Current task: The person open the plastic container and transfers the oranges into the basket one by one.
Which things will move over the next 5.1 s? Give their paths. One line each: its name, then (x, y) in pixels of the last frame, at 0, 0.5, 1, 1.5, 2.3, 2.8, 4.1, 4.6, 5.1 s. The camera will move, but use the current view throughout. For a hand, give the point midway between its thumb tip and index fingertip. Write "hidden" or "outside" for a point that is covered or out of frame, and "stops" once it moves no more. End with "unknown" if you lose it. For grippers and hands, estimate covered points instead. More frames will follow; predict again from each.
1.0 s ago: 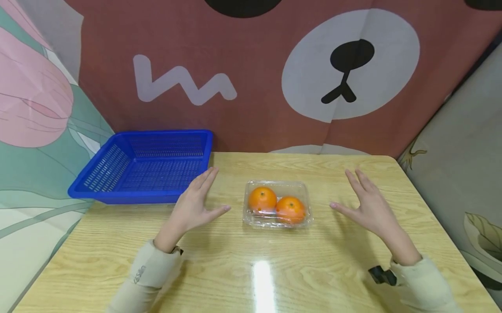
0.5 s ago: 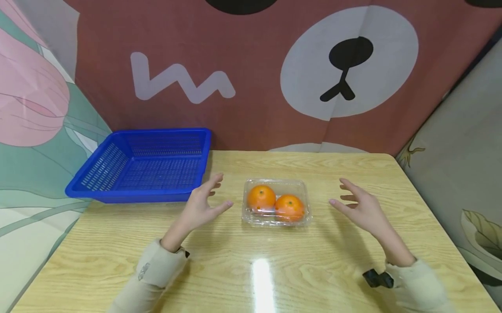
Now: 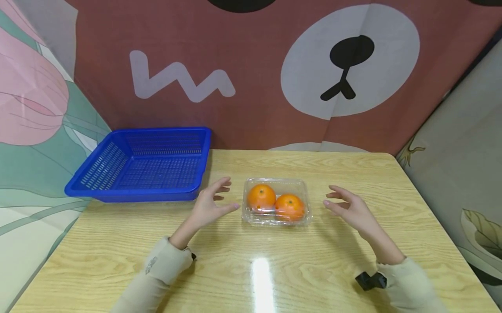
left hand: (236, 192) (243, 196) (252, 197) (260, 198) (266, 202) (265, 201) (265, 200) stops
right hand: (330, 193) (322, 197) (314, 200) (311, 202) (307, 208) stops

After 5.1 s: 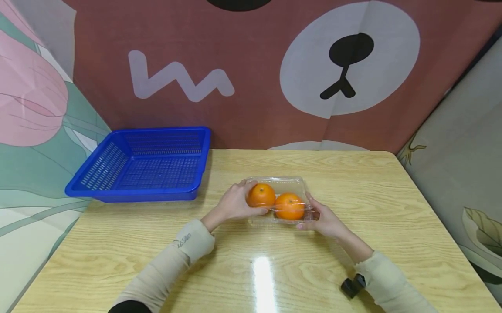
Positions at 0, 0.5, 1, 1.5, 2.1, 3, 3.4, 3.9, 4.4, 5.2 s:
clear plastic clamshell container: (278, 201) (278, 201) (278, 201) (277, 200) (277, 200) (277, 199) (276, 191) stops
left hand: (265, 196) (264, 193) (265, 193) (263, 193) (260, 186) (249, 172) (243, 168) (244, 167) (246, 166) (253, 172)

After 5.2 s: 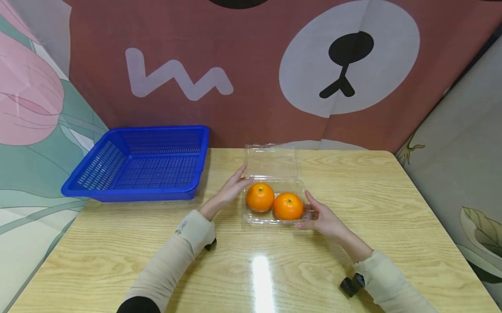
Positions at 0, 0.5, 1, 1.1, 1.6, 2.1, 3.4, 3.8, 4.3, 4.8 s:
orange: (260, 197) (260, 197) (260, 197) (260, 197) (260, 197) (261, 197) (261, 197) (260, 195) (259, 189) (259, 184)
left hand: (251, 171) (248, 176) (254, 188) (256, 189) (263, 197) (264, 198) (263, 197) (263, 194) (262, 189) (262, 184)

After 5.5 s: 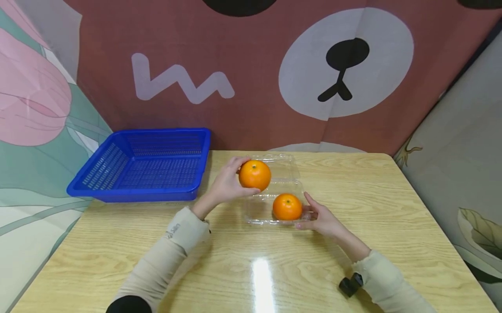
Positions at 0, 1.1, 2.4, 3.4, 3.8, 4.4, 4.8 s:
orange: (255, 176) (241, 158) (212, 132) (187, 111) (176, 114) (181, 124) (181, 123)
left hand: (257, 175) (244, 157) (214, 129) (188, 107) (177, 110) (182, 121) (183, 121)

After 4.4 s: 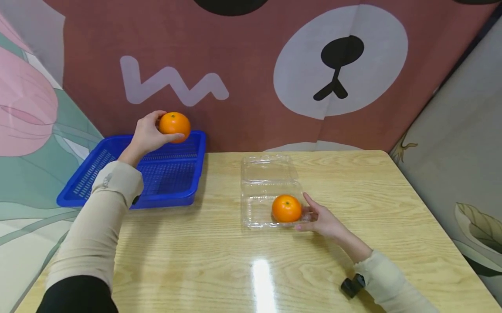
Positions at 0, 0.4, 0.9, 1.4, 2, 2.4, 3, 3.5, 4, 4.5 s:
orange: (174, 127) (175, 126) (180, 135) (181, 138) (175, 139) (176, 141) (179, 148) (182, 154) (183, 160) (183, 162)
left hand: (175, 124) (176, 124) (181, 132) (182, 136) (176, 136) (177, 139) (180, 147) (183, 153) (184, 160) (183, 159)

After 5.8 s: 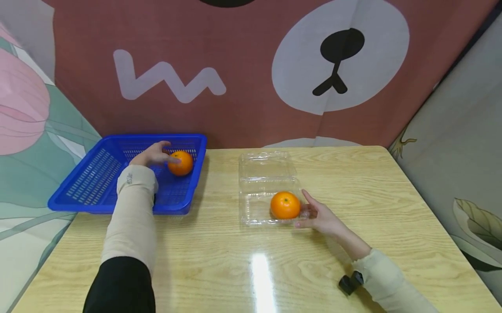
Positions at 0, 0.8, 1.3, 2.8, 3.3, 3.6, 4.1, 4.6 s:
left hand: (178, 153) (178, 139) (188, 128) (237, 143) (248, 155) (255, 162) (261, 173) (266, 182)

